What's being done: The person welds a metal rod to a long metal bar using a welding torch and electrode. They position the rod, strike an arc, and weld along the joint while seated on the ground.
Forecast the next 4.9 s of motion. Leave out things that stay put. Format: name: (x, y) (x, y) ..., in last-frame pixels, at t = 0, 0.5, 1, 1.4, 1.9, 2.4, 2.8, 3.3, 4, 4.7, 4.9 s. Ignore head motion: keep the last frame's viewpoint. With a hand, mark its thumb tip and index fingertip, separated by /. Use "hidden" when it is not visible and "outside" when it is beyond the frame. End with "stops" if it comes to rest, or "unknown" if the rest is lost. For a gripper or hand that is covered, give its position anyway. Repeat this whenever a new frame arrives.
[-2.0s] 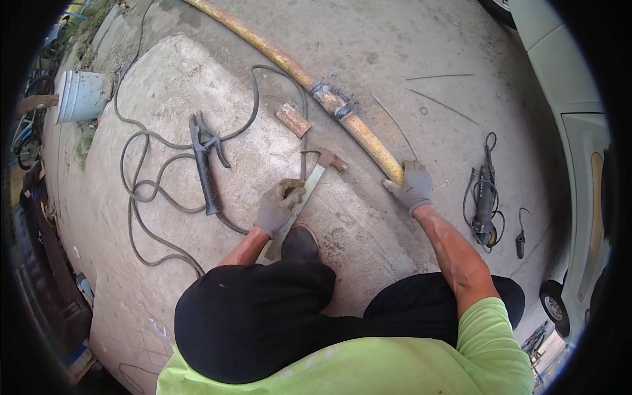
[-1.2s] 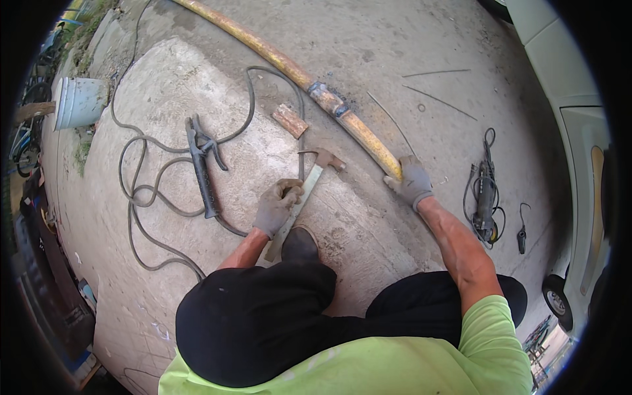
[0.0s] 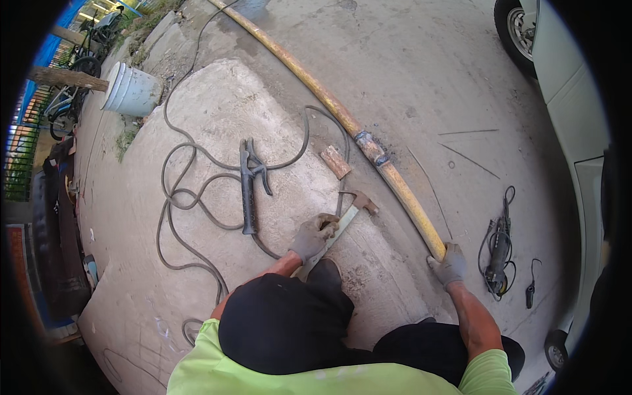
long rusty yellow metal pipe: (372, 149) (371, 147) (368, 145) (358, 149) (352, 151) (348, 154) (354, 149) (356, 148) stops
left hand: (332, 228)/(334, 221) (334, 223)/(336, 219) (338, 226)/(340, 219) (389, 228)/(387, 227) (406, 213)/(407, 213) (402, 211)/(400, 215) (406, 212)/(405, 212) (406, 210)/(402, 211) (388, 217)/(386, 219) (354, 179)/(343, 172) (348, 180)/(337, 173)
right hand: (431, 261)/(445, 246) (437, 270)/(449, 255) (437, 273)/(445, 255) (428, 281)/(433, 267) (425, 288)/(436, 273) (417, 283)/(425, 268) (421, 281)/(425, 263) (421, 280)/(427, 260) (406, 245)/(421, 229) stops

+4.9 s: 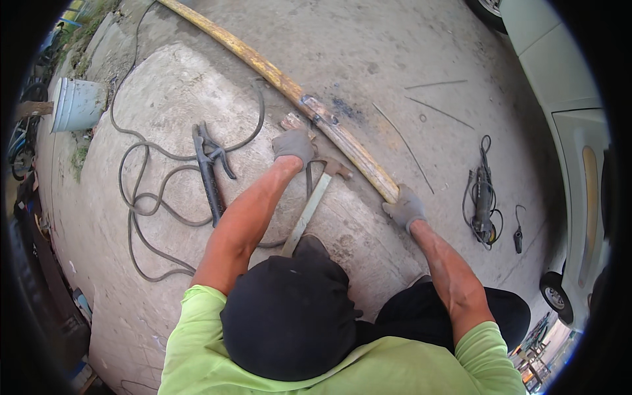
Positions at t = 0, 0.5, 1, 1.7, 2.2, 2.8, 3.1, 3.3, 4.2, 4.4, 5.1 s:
small curved rusty metal piece: (293, 124) (272, 124) (254, 142) (264, 135) (264, 135) (264, 135) (264, 135) (264, 135) (271, 125) (271, 123) (294, 109)
black welding cable: (305, 158) (273, 158) (247, 170) (260, 170) (264, 168) (277, 168) (279, 172) (276, 171) (273, 159) stops
left hand: (314, 148)/(301, 143) (276, 140)/(264, 135) (251, 157)/(241, 152) (263, 161)/(247, 159) (267, 163)/(252, 162) (297, 161)/(281, 164) (291, 165)/(276, 168) (288, 166)/(273, 173) (276, 139)/(255, 129) (274, 139)/(254, 126) (293, 129)/(281, 126)

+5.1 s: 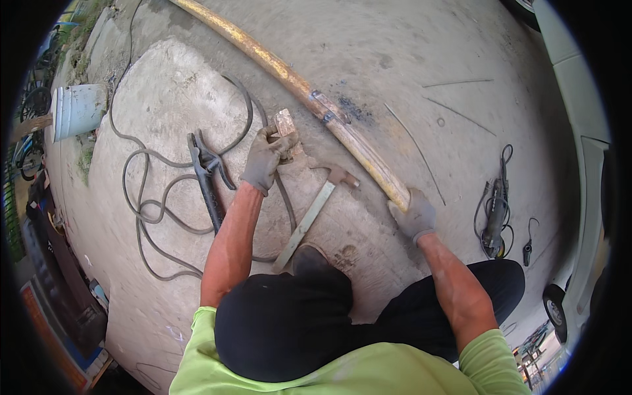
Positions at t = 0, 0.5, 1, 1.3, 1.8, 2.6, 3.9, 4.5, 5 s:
small curved rusty metal piece: (286, 126) (323, 115) (319, 118) (322, 115) stops
left hand: (293, 135)/(281, 129) (322, 116)/(317, 119) (319, 117)/(317, 117) (323, 117)/(321, 116) (325, 114)/(318, 117) (325, 118)/(318, 120) (323, 115)/(318, 119) (320, 123)/(314, 122) (309, 123)/(295, 104)

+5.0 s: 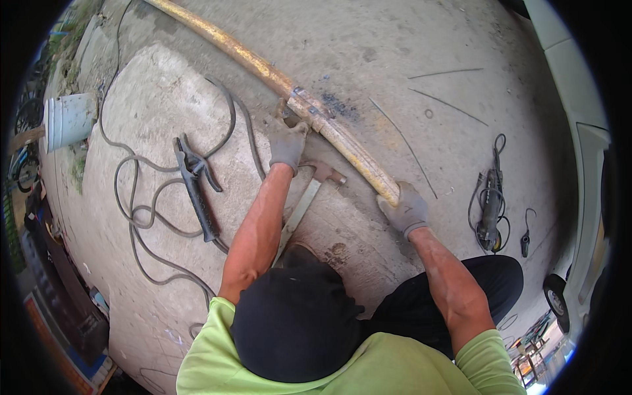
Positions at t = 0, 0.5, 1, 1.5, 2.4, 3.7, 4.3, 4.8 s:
left hand: (295, 121)/(279, 102) (303, 122)/(284, 100) (322, 122)/(282, 101) (322, 127)/(285, 104) (322, 125)/(286, 102) (307, 126)/(293, 106) (310, 124)/(293, 104) (312, 123)/(294, 103)

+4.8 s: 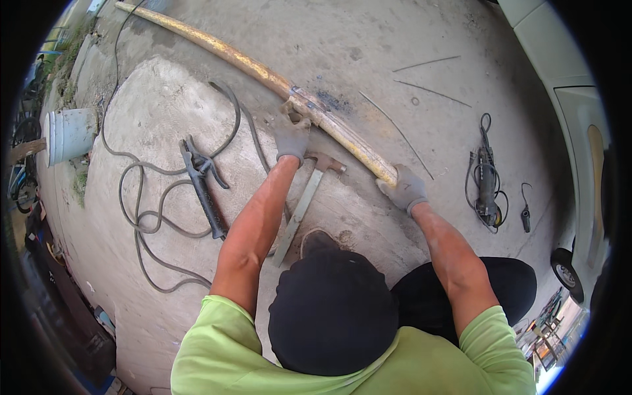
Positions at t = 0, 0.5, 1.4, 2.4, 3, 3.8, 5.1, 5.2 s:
black welding electrode holder: (199, 185) (199, 185) (199, 185) (199, 185) (199, 185) (199, 185) (192, 189) (184, 188)
long thin metal rod: (400, 132) (400, 132) (400, 132) (393, 127) (383, 124) (335, 157) stops
left hand: (309, 120)/(291, 104) (308, 122)/(290, 105) (310, 118)/(292, 107) (310, 119)/(291, 105) (309, 119)/(290, 106) (294, 124)/(288, 105) (202, 195)/(199, 193) (195, 194)/(194, 187)
right hand: (379, 183)/(390, 169) (380, 185)/(391, 171) (344, 174)/(352, 169) (391, 130)/(397, 124) (376, 117)/(366, 107) (319, 134)/(312, 137) stops

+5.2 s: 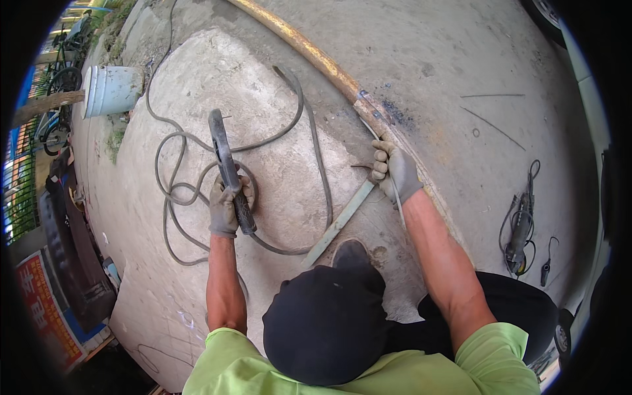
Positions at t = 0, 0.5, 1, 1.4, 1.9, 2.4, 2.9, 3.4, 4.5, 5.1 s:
black welding electrode holder: (228, 170) (309, 146) (332, 144) (336, 147) stops
left hand: (239, 178)/(239, 170) (312, 161)/(307, 161) (333, 153)/(326, 155) (336, 159)/(327, 158) (339, 157)/(327, 146) (337, 158)/(325, 153) (337, 157)/(326, 150) (336, 157)/(330, 154) (339, 157)/(333, 159) (336, 156)/(334, 158)

